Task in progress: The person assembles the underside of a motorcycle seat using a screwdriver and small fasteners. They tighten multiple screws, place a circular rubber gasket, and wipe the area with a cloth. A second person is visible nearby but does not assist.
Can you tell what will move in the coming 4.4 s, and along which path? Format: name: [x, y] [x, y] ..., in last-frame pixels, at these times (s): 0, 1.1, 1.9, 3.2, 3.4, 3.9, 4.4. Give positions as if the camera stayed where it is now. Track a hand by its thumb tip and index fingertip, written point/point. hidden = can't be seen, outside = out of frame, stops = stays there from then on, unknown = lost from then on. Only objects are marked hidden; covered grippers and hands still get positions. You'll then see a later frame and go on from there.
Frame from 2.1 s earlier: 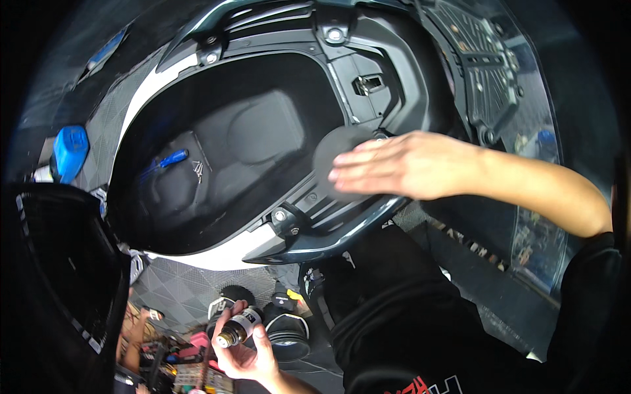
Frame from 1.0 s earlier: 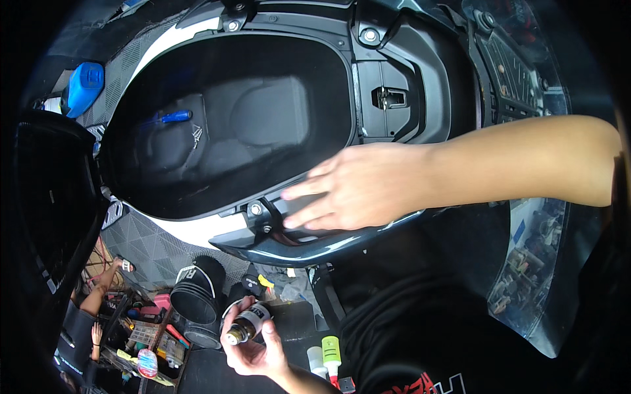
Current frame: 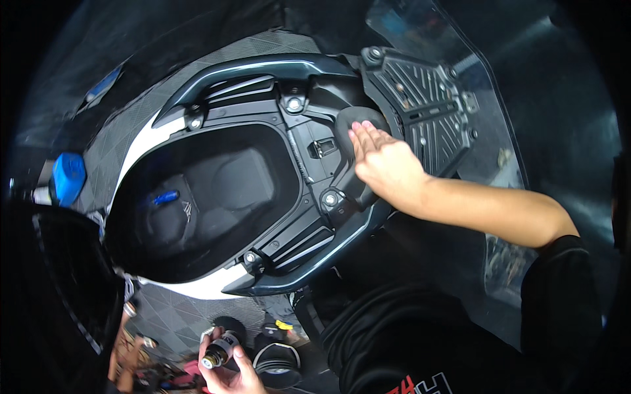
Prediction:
round black foam applicator pad: [360, 133] [325, 161] [312, 121] [321, 102] [319, 106] [354, 111] [364, 162]
small amber glass bottle: [220, 351] [188, 316] [201, 345] [195, 338] [188, 335] [185, 355] [170, 348]
left hand: [227, 348]/[196, 342] [199, 318]/[174, 298] [214, 342]/[186, 325] [205, 340]/[180, 323] [206, 338]/[179, 316] [199, 357]/[172, 340] [186, 353]/[158, 336]
right hand: [373, 165]/[357, 139] [325, 195]/[310, 170] [309, 151]/[292, 121] [307, 133]/[304, 101] [309, 138]/[310, 104] [340, 129]/[343, 96] [346, 161]/[364, 141]

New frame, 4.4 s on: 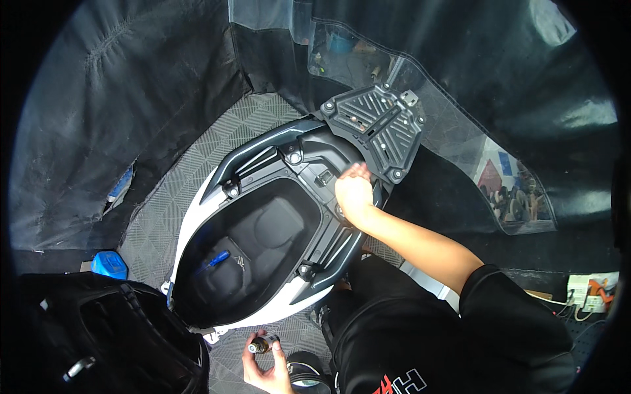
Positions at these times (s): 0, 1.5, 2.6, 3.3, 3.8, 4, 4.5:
round black foam applicator pad: [356, 174] [326, 144] [282, 152] [291, 166] [276, 158] [275, 158] [302, 180]
small amber glass bottle: [262, 343] [272, 362] [281, 343] [268, 353] [265, 362] [272, 353] [262, 357]
left hand: [275, 343]/[251, 336] [284, 356]/[258, 354] [290, 340]/[266, 332] [280, 350]/[255, 342] [277, 359]/[253, 353] [282, 351]/[259, 343] [274, 351]/[248, 346]
right hand: [344, 179]/[350, 161] [319, 163]/[317, 151] [292, 164]/[286, 149] [290, 174]/[285, 164] [260, 173]/[256, 158] [260, 173]/[256, 157] [305, 195]/[297, 173]

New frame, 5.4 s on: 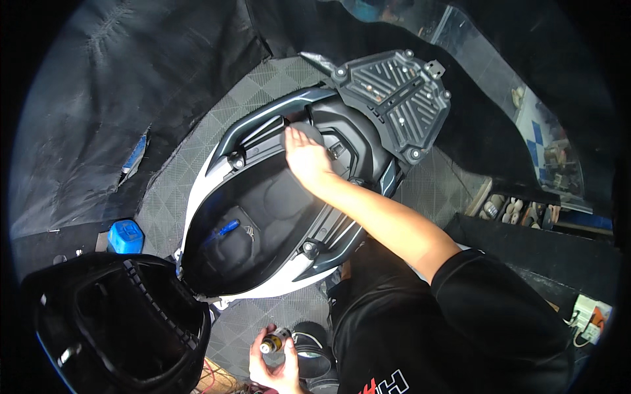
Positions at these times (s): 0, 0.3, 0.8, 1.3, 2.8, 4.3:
round black foam applicator pad: [304, 137] [327, 124] [324, 111] [334, 113] [334, 327] [216, 370]
small amber glass bottle: [275, 341] [270, 346] [274, 350] [274, 341] [358, 387] outside
left hand: [287, 337]/[261, 330] [284, 340]/[256, 335] [284, 346]/[262, 341] [287, 338]/[264, 331] [361, 379]/[344, 388] outside
right hand: [298, 151]/[294, 128] [330, 141]/[320, 120] [332, 131]/[318, 116] [337, 126]/[329, 106] [333, 319]/[324, 310] [215, 372]/[215, 364]

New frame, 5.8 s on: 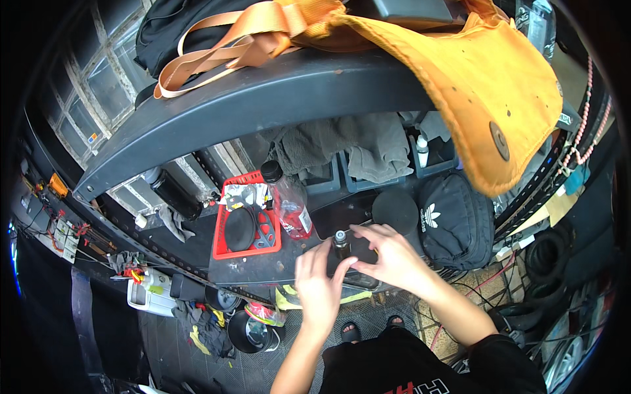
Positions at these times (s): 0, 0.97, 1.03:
left hand: [345, 261]/[327, 246] [327, 240]/[319, 230] [332, 240]/[326, 228]
right hand: [354, 267]/[354, 229] [331, 261]/[330, 240] [333, 259]/[335, 241]

